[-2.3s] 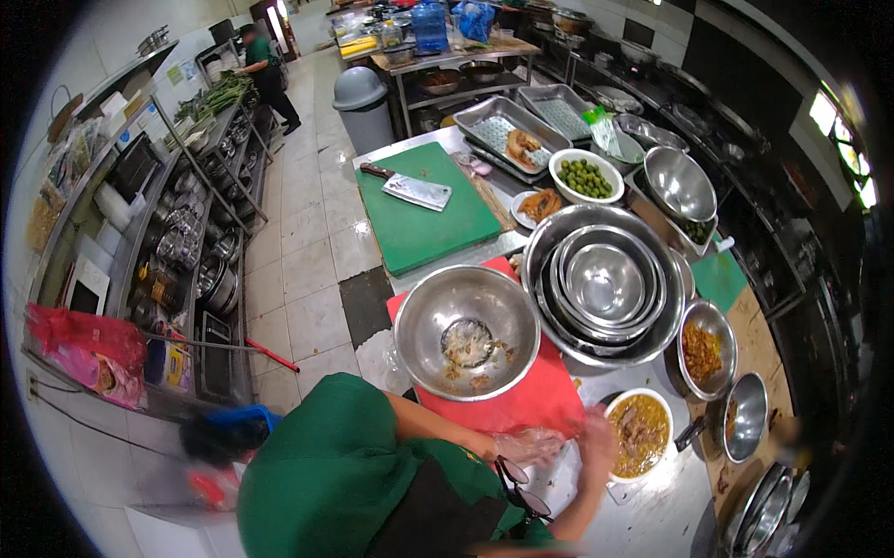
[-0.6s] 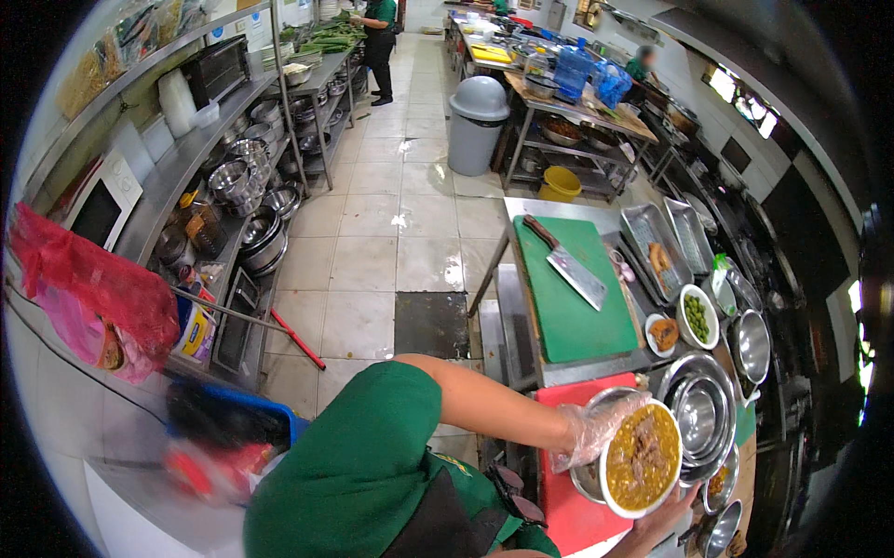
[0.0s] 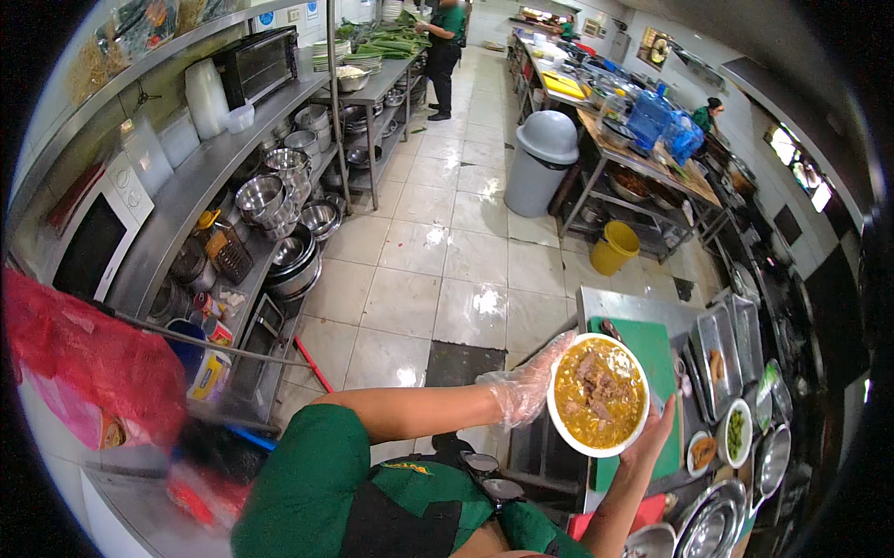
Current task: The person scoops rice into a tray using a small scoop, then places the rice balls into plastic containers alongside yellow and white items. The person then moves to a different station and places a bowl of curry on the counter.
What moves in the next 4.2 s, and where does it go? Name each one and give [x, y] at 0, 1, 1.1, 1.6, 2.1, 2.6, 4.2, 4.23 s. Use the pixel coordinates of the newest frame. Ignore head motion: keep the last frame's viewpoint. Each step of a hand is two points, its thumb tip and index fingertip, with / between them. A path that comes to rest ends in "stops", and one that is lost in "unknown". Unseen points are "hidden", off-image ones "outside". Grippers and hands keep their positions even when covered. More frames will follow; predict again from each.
white bowl of curry soup: [598, 395] [504, 113] [504, 104] [507, 73] [509, 59] [523, 54] [547, 64] [547, 64]
left hand: [571, 335]/[601, 355] [475, 103]/[492, 111] [476, 95]/[491, 103] [482, 63]/[493, 73] [494, 49]/[504, 57] [509, 46]/[517, 53] [513, 60]/[510, 67] [511, 62]/[506, 69]
right hand: [673, 398]/[638, 383] [547, 118]/[528, 122] [543, 108]/[526, 112] [534, 77]/[522, 81] [535, 66]/[524, 67] [543, 60]/[536, 60] [591, 97]/[601, 97] [591, 98]/[601, 97]

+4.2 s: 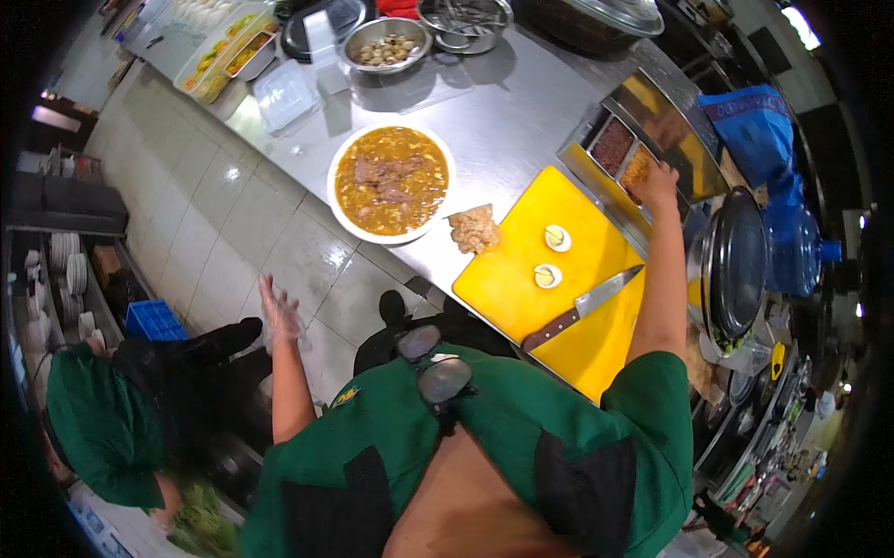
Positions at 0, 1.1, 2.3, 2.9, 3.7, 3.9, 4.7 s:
sliced boiled egg half: [557, 237] [557, 237] [529, 225] [413, 159] [410, 146] stops
sliced boiled egg half: [548, 276] [548, 276] [548, 276] [550, 276] [552, 275] [545, 276] [437, 166]
left hand: [261, 281]/[265, 277] [311, 348]/[311, 346] [379, 262]/[394, 245] [394, 152]/[404, 142] [486, 281]/[496, 252] [521, 279]/[524, 249] [389, 134]/[383, 121]
right hand: [631, 187]/[648, 159] [388, 171]/[379, 163] [523, 227]/[530, 216] [420, 156]/[427, 154] [547, 284]/[568, 265] [535, 279]/[553, 274] [445, 169]/[465, 147]

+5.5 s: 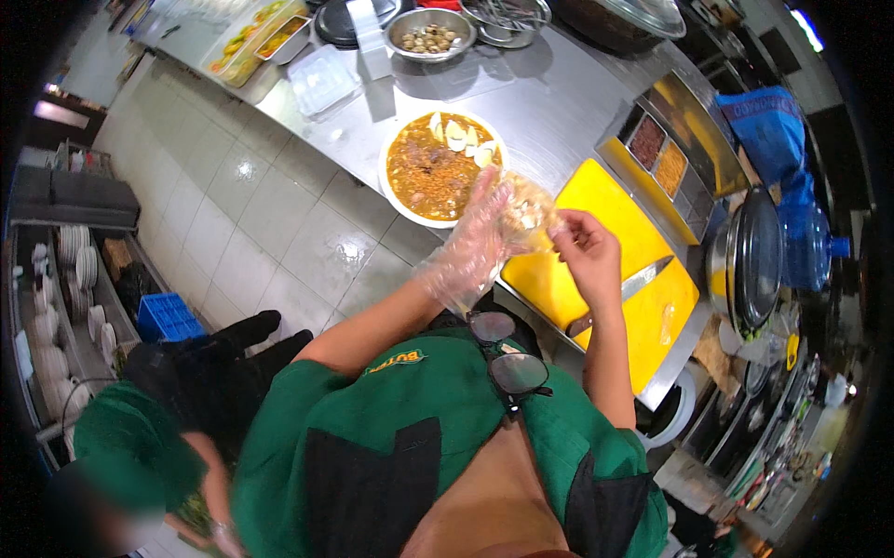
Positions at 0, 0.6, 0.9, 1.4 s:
small clear plastic bag of meat pieces: [527, 212] [457, 154] [463, 151] [649, 281]
left hand: [505, 194]/[506, 175] [457, 117]/[448, 76] [386, 106]/[381, 71] [290, 207]/[290, 192]
right hand: [548, 234]/[555, 216] [442, 160]/[456, 89] [446, 148]/[455, 81] [680, 294]/[679, 267]

